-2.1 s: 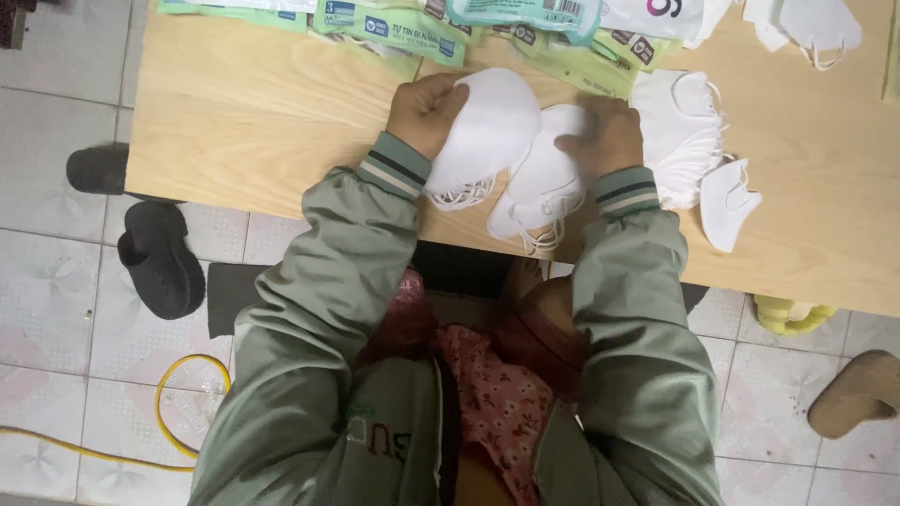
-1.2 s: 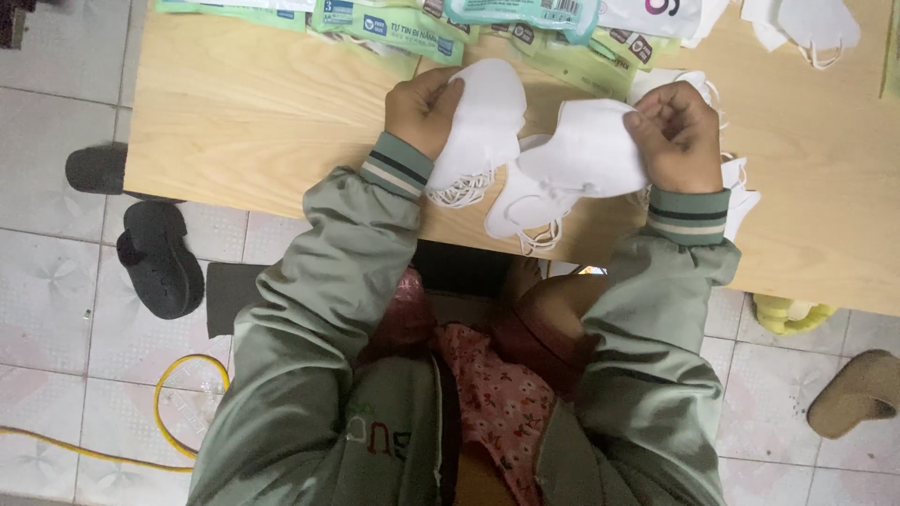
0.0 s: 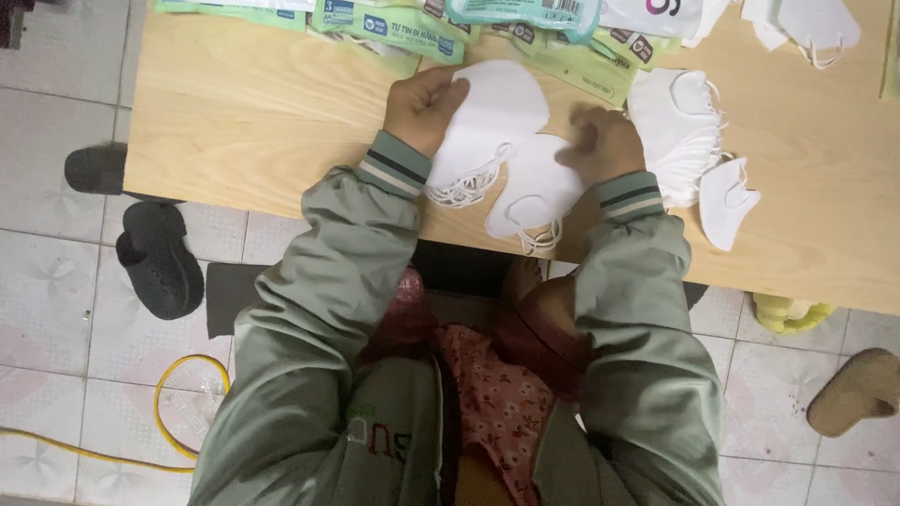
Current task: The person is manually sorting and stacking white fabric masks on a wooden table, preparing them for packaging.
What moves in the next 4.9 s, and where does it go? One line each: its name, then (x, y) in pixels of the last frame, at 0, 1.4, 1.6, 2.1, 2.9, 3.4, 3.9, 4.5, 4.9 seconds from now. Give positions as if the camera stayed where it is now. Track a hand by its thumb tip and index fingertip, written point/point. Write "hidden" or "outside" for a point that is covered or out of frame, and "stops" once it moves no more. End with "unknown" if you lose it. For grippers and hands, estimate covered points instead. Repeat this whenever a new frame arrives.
stack of white masks: (488, 124) (486, 125) (478, 133) (495, 143) (490, 130) (492, 130) (488, 131) (495, 141) (461, 66)
white fabric mask: (539, 180) (594, 166) (549, 154) (503, 143) hidden hidden hidden hidden hidden
white fabric mask: hidden (522, 204) (522, 204) (522, 204) (522, 204) (537, 191) hidden (377, 159) hidden
left hand: (463, 83)/(471, 70) (467, 86)/(474, 70) (481, 96)/(486, 82) (491, 106)/(493, 87) (475, 92)/(480, 78) (475, 93)/(479, 76) (483, 99)/(486, 80) (483, 104)/(490, 80) (390, 29)/(394, 7)
right hand: (558, 155)/(570, 120) (640, 123)/(647, 119) (594, 113)/(597, 103) (551, 110)/(560, 108) (565, 145)/(572, 151) (564, 158)/(567, 135) (589, 138)/(593, 123) (538, 116)/(550, 115) (406, 156)/(412, 110)

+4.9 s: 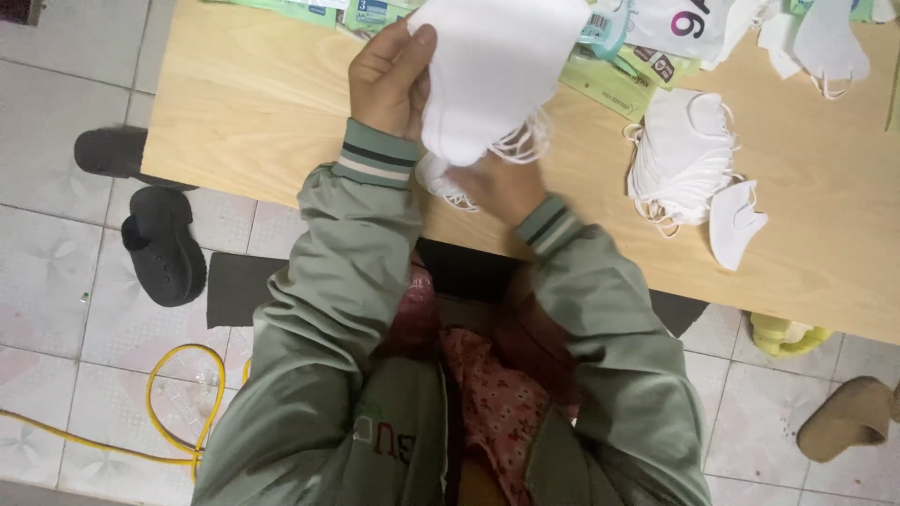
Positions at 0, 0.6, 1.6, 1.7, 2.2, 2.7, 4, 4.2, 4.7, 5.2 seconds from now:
stack of white masks: (492, 73) (499, 80) (505, 123) (498, 132) (512, 153) (518, 149) (496, 127) (491, 134) (507, 142) (498, 139)
stack of white masks: (447, 177) (580, 144) (569, 168) stops
white fabric mask: hidden hidden (564, 172) (536, 169) (512, 158) hidden hidden hidden hidden hidden
white fabric mask: hidden hidden hidden hidden hidden hidden (574, 160) (533, 159) hidden hidden
left hand: (428, 32)/(432, 11) (453, 52)/(454, 29) (491, 93)/(494, 78) (501, 103)/(505, 94) (512, 123)/(520, 96) (515, 130)/(520, 65) (490, 98)/(495, 98) (515, 107)/(510, 107) (501, 105)/(490, 121) (490, 102)/(489, 109)
right hand: (430, 157)/(440, 113) (551, 173)/(549, 165) (593, 159)/(603, 120) (563, 157)/(573, 125) (532, 153)/(552, 126) (534, 143)/(548, 119) (614, 124)/(628, 121) (572, 123)/(585, 124) (608, 117)/(604, 101) (577, 142)/(599, 106)

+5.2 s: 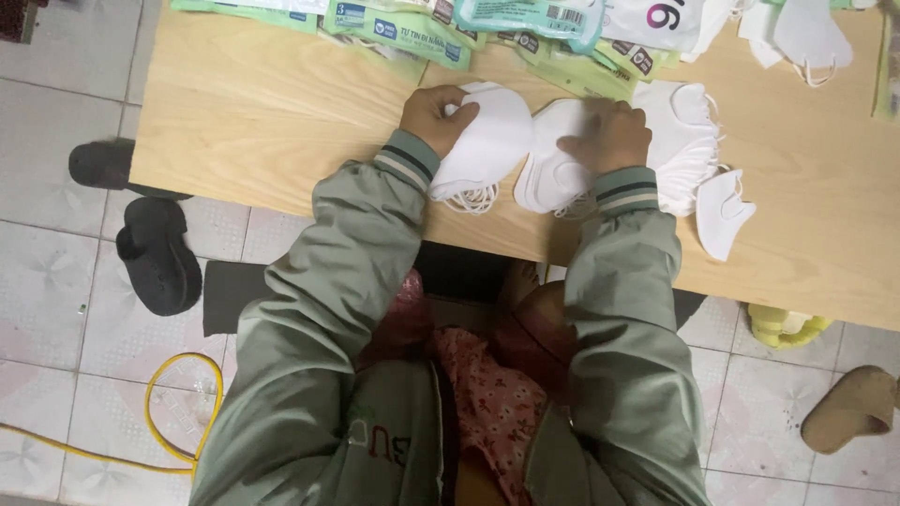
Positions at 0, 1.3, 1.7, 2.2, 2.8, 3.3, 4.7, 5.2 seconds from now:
white fabric mask: (557, 155) (557, 155) (557, 155) (595, 141) (507, 150) hidden hidden hidden
white fabric mask: hidden hidden hidden hidden hidden (545, 161) (504, 146) hidden
left hand: (475, 104)/(474, 111) (470, 108)/(469, 105) (470, 105)/(469, 115) (471, 100)/(467, 117) (490, 110)/(502, 105) (481, 101)/(489, 95) (488, 107)/(487, 92) (476, 100)/(481, 86)
right hand: (563, 141)/(584, 104) (558, 145)/(580, 122) (560, 142)/(592, 104) (606, 127)/(653, 114) (521, 140)/(546, 120) (544, 120)/(561, 103) (541, 122)/(548, 117) (561, 119)/(570, 98)

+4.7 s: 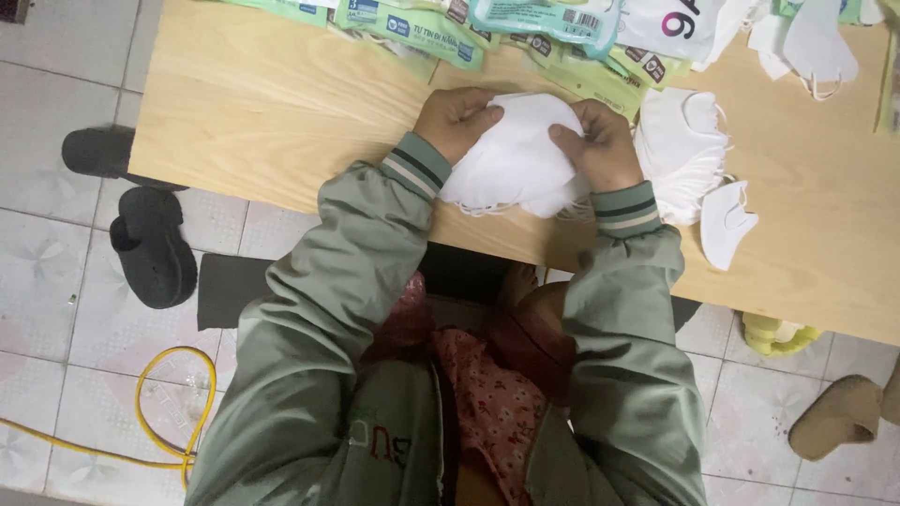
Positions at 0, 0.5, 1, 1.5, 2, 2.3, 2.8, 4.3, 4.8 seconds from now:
stack of white masks: (503, 150) (497, 142) (495, 142) (495, 142) (496, 141) (494, 140) (495, 150) (510, 150) (525, 168)
white fabric mask: hidden (556, 162) (556, 162) (563, 158) (565, 158) (580, 147) (520, 157) hidden hidden
white fabric mask: hidden hidden hidden hidden hidden hidden hidden (603, 154) (528, 166)
left hand: (500, 111)/(499, 95) (488, 103)/(494, 88) (487, 105)/(491, 90) (484, 104)/(491, 89) (478, 101)/(482, 56) (485, 99)/(496, 101) (509, 108)/(506, 103) (502, 102)/(502, 95) (512, 121)/(507, 120)
right hand: (553, 127)/(560, 122) (572, 124)/(582, 104) (570, 148)/(593, 106) (592, 133)/(606, 111) (588, 128)/(610, 109) (620, 120)/(622, 108) (548, 130)/(546, 120) (632, 137)/(660, 130) (550, 132)/(572, 118)

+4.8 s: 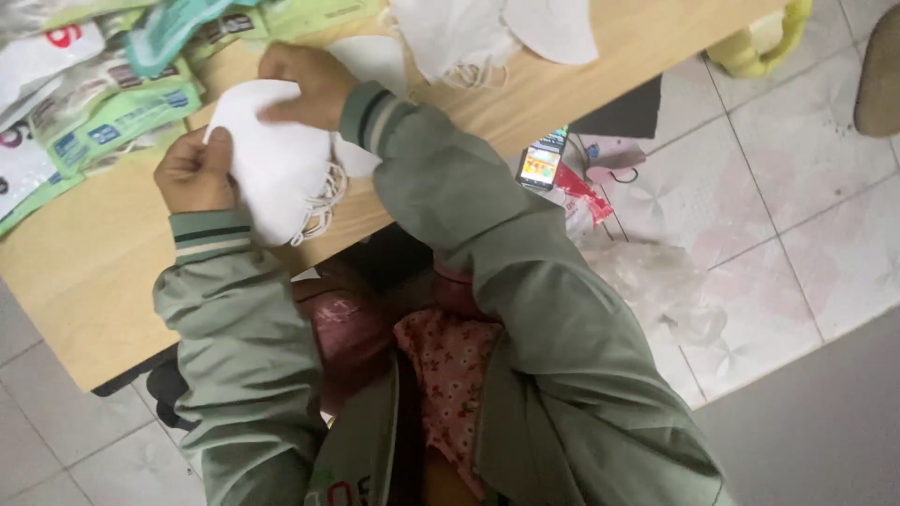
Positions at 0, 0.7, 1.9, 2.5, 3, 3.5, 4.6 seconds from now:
stack of white masks: (276, 157) (270, 168) (275, 224) stops
stack of white masks: hidden hidden (294, 149) (262, 142) (258, 147) (263, 154) (251, 141)
white fabric mask: hidden hidden hidden (362, 119) (354, 114) (324, 129) hidden
left hand: (220, 129)/(222, 130) (220, 136)/(218, 134) (243, 149)/(246, 130) (206, 123)/(217, 123) (213, 130)/(207, 107) (235, 124)/(230, 114) (206, 126)/(198, 111)
right hand: (258, 110)/(264, 82) (325, 86)/(326, 40) (292, 95)/(297, 90) (353, 92)/(340, 46) (367, 48)/(364, 44) (329, 58)/(325, 54) (358, 92)/(353, 65)

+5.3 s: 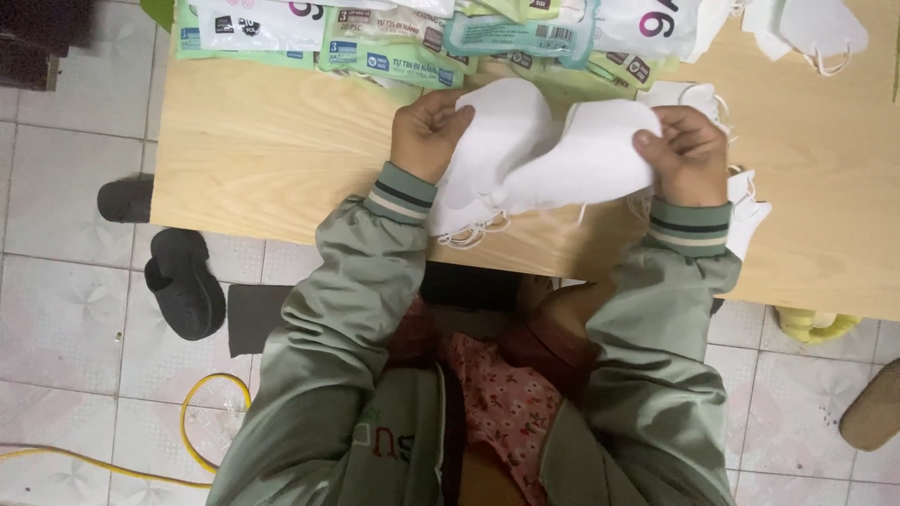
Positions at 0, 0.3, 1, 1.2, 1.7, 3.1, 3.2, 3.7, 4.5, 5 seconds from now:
stack of white masks: (461, 221) (461, 221) (461, 221) (461, 221) (461, 221) (461, 221) (495, 181) (570, 150) (545, 164) (545, 164)
stack of white masks: (489, 138) (497, 155) (492, 135) (491, 125) (487, 136) (470, 100) (469, 109) (481, 112) (479, 127) (474, 128)
white fabric mask: (584, 155) (523, 157) hidden hidden hidden hidden hidden hidden hidden hidden
white fabric mask: hidden hidden (552, 168) (552, 168) (577, 142) hidden hidden hidden hidden hidden
left hand: (470, 111)/(472, 95) (484, 120)/(483, 109) (463, 104)/(461, 85) (453, 98)/(452, 81) (462, 105)/(462, 90) (412, 74)/(407, 54) (417, 77)/(414, 57) (428, 84)/(424, 67) (449, 100)/(450, 91) (447, 103)/(449, 93)
right hand: (636, 134)/(649, 117) (570, 130)/(578, 113) (570, 128)/(583, 105) (575, 153)/(588, 119) (618, 131)/(623, 124) (457, 172)/(471, 150) (456, 182)/(467, 156) (514, 198)/(514, 176) (560, 152)/(589, 100) (603, 118)/(609, 104)

